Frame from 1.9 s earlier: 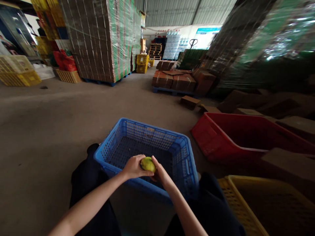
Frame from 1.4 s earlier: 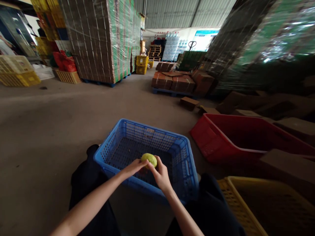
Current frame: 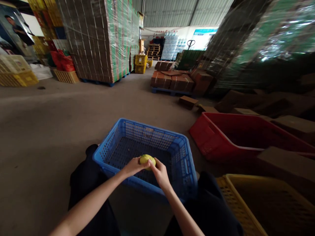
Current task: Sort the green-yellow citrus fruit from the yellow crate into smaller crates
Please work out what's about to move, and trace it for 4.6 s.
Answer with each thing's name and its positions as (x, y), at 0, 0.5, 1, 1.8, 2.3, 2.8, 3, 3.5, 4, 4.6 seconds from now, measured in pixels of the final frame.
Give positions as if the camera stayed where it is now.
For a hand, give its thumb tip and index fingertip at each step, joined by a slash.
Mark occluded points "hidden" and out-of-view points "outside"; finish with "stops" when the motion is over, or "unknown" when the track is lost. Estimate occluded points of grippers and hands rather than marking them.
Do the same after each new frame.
left hand: (149, 163)/(149, 163) (148, 160)/(148, 161) (154, 174)/(146, 166) (147, 158)/(147, 161) (150, 167)/(147, 151) (149, 163)/(146, 156) (149, 162)/(144, 154) (151, 169)/(148, 158) (151, 169)/(151, 156) (153, 174)/(152, 160)
right hand: (147, 160)/(150, 167) (151, 159)/(148, 166) (150, 156)/(146, 171) (148, 159)/(147, 159) (154, 155)/(148, 157) (143, 165)/(150, 155) (145, 165)/(151, 154) (154, 153)/(143, 162) (154, 153)/(146, 158) (154, 154)/(144, 165)

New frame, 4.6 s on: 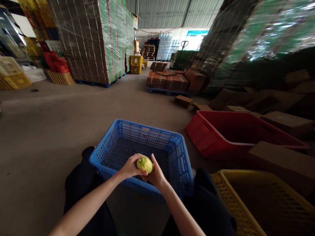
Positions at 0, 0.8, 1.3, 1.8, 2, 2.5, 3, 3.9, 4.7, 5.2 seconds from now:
left hand: (149, 174)/(148, 160) (147, 171)/(149, 158) (146, 167)/(148, 156) (144, 162)/(146, 159) (146, 165)/(147, 161) (147, 166)/(145, 161) (148, 168)/(145, 163) (149, 172)/(144, 168) stops
right hand: (150, 153)/(141, 165) (147, 156)/(140, 165) (148, 154)/(140, 162) (139, 164)/(147, 158) (139, 165)/(147, 158) (139, 167)/(146, 158) (141, 168)/(145, 156) (143, 170)/(144, 159) stops

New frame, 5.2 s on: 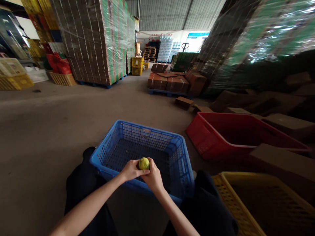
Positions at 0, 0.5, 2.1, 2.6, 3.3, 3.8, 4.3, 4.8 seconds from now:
left hand: (148, 172)/(144, 169) (145, 165)/(143, 153) (143, 161)/(146, 162) (144, 161)/(149, 161) stops
right hand: (143, 172)/(145, 160) (141, 166)/(142, 158) unknown

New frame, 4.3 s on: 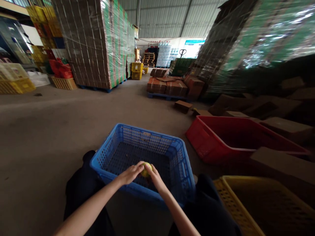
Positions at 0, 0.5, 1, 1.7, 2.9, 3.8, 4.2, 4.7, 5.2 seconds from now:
green-yellow citrus fruit: (147, 170) (146, 170) (147, 169) (147, 171) (147, 167) (151, 164) stops
left hand: (144, 166)/(149, 163) (144, 166)/(148, 164) (145, 167)/(149, 164) (145, 168)/(149, 165) (142, 169)/(145, 160) (144, 167)/(143, 171) stops
right hand: (145, 164)/(144, 167) (146, 164)/(145, 168) (147, 162)/(143, 167) (145, 163)/(144, 168) (144, 166)/(146, 164) (153, 162)/(153, 157) (154, 159)/(148, 162) (155, 157)/(147, 165) (154, 158)/(149, 165)

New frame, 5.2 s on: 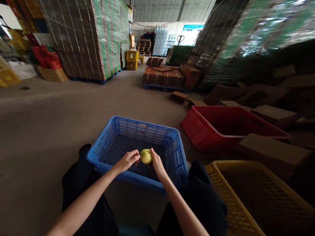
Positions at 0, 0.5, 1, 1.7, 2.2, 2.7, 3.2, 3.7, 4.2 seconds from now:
left hand: (140, 155)/(138, 161) (141, 155)/(139, 160) (141, 156)/(139, 160) (138, 151)/(137, 154) (136, 151)/(137, 154) (138, 151)/(138, 152) (139, 156)/(138, 158) (142, 159)/(140, 162) (142, 160)/(139, 162)
right hand: (150, 148)/(145, 155) (150, 149)/(146, 153) (151, 149)/(145, 152) (147, 152)/(148, 144) (142, 158)/(145, 146) (145, 155)/(148, 145) (147, 151)/(145, 151) (147, 150)/(144, 155) (143, 154)/(146, 148)

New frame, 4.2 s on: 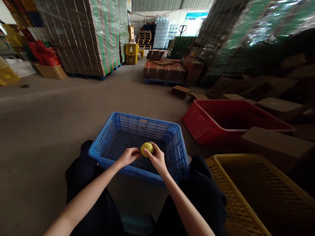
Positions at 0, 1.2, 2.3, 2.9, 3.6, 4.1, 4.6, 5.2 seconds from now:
green-yellow citrus fruit: (147, 149) (149, 148) (148, 150) (148, 150) (147, 150) (146, 152) (144, 151) (139, 155)
left hand: (142, 155)/(140, 156) (143, 151)/(141, 151) (143, 149)/(141, 153) (142, 150)/(141, 153) (142, 151)/(141, 152) (141, 150)/(139, 151) (143, 151)/(143, 144) (144, 160)/(144, 151)
right hand: (144, 149)/(147, 143) (146, 148)/(149, 143) (143, 150)/(149, 146) (143, 152)/(146, 145) (144, 154)/(145, 145) (142, 155)/(144, 146) (143, 152)/(145, 146) (142, 148)/(139, 162)

